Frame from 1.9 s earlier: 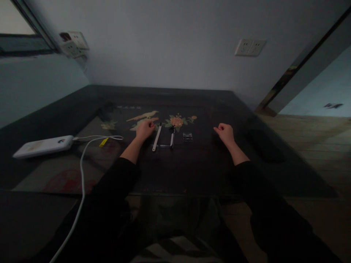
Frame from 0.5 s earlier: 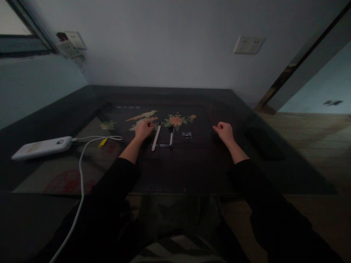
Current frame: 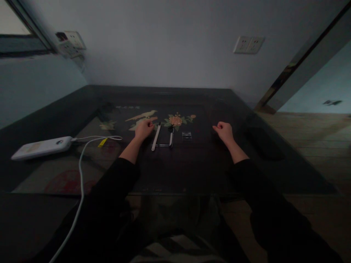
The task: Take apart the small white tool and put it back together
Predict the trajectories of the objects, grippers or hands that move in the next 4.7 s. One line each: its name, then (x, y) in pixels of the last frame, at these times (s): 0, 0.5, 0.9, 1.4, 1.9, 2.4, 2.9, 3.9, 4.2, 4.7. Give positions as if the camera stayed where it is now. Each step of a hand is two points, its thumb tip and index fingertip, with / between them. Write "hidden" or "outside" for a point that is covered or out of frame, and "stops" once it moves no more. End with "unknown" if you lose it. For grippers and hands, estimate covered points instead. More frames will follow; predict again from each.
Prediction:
left hand: (153, 126)/(152, 128) (153, 127)/(151, 129) (153, 126)/(152, 128) (153, 126)/(150, 128) (152, 125)/(149, 127) (153, 124)/(151, 127) (157, 124)/(155, 127) (174, 134)/(169, 134) (175, 134)/(170, 137) (175, 136)/(170, 138)
right hand: (214, 127)/(221, 130) (214, 127)/(220, 130) (214, 127)/(221, 130) (214, 127)/(220, 130) (214, 127)/(220, 130) (214, 127)/(220, 130) (214, 127)/(220, 130) (204, 128)/(212, 132) stops

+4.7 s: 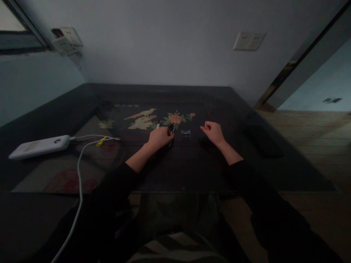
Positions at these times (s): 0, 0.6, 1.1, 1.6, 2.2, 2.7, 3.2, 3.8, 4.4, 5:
silver and black razor handle: (172, 134) (179, 127) (179, 126) (182, 126) (182, 127) (182, 127) (179, 124) (172, 123) (172, 134) (171, 137)
small razor blade cartridge: (174, 124) (185, 119) (188, 122) (191, 123) stops
left hand: (174, 135)/(169, 137) (182, 131)/(180, 127) (180, 131)/(182, 123) (180, 132)/(186, 122) (181, 131)/(187, 122) (180, 131)/(187, 122) (178, 128)/(184, 118) (175, 126)/(175, 126) (174, 132)/(175, 133) (174, 134)/(174, 135)
right hand: (201, 128)/(209, 130) (200, 128)/(208, 131) (195, 126)/(202, 128) (192, 126)/(189, 124) (191, 127)/(190, 124) (191, 127)/(190, 124) (192, 126)/(190, 123) (191, 127)/(190, 124) stops

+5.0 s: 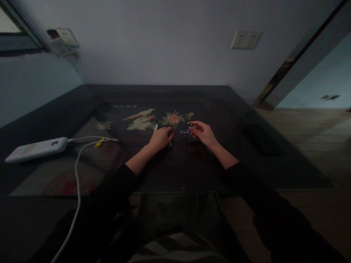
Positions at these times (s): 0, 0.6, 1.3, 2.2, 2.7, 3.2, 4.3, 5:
silver and black razor handle: (171, 137) (169, 138) hidden hidden hidden hidden (174, 128) (174, 128)
small razor blade cartridge: (190, 124) (190, 125) (183, 131) (183, 132) (184, 132) (184, 131) (190, 123) (196, 119)
slim white cleaning brush: (156, 128) (156, 128) (156, 128) (156, 128) (156, 128) (156, 128) (157, 128) (184, 125)
left hand: (173, 134)/(173, 135) (171, 134)/(173, 133) (180, 136)/(184, 130) (182, 134)/(184, 130) (182, 134)/(183, 131) (184, 135)/(184, 131) (157, 131)/(154, 134) (187, 133)/(188, 130)
right hand: (188, 128)/(188, 125) (188, 129)/(188, 125) (179, 137)/(181, 132) (184, 131)/(187, 134) (184, 132)/(186, 132) (186, 132)/(181, 135) (194, 123)/(187, 125) (199, 119)/(193, 122)

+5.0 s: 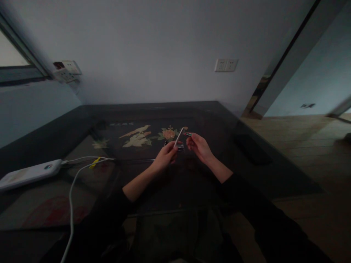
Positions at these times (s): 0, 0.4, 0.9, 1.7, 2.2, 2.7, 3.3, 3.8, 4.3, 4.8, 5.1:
slim white cleaning brush: (177, 140) (178, 141) (180, 142) (180, 143) (182, 144) (181, 143) (180, 143) (183, 146) (179, 143) (184, 145) (181, 144)
left hand: (181, 147)/(182, 145) (180, 146)/(182, 150) (182, 148)/(180, 154) (183, 150)/(180, 156) (184, 152)/(182, 157) (183, 151)/(181, 156) (181, 150)/(179, 156) (185, 154)/(184, 158) (181, 151)/(179, 156) (185, 154)/(184, 157) (181, 151)/(180, 156)

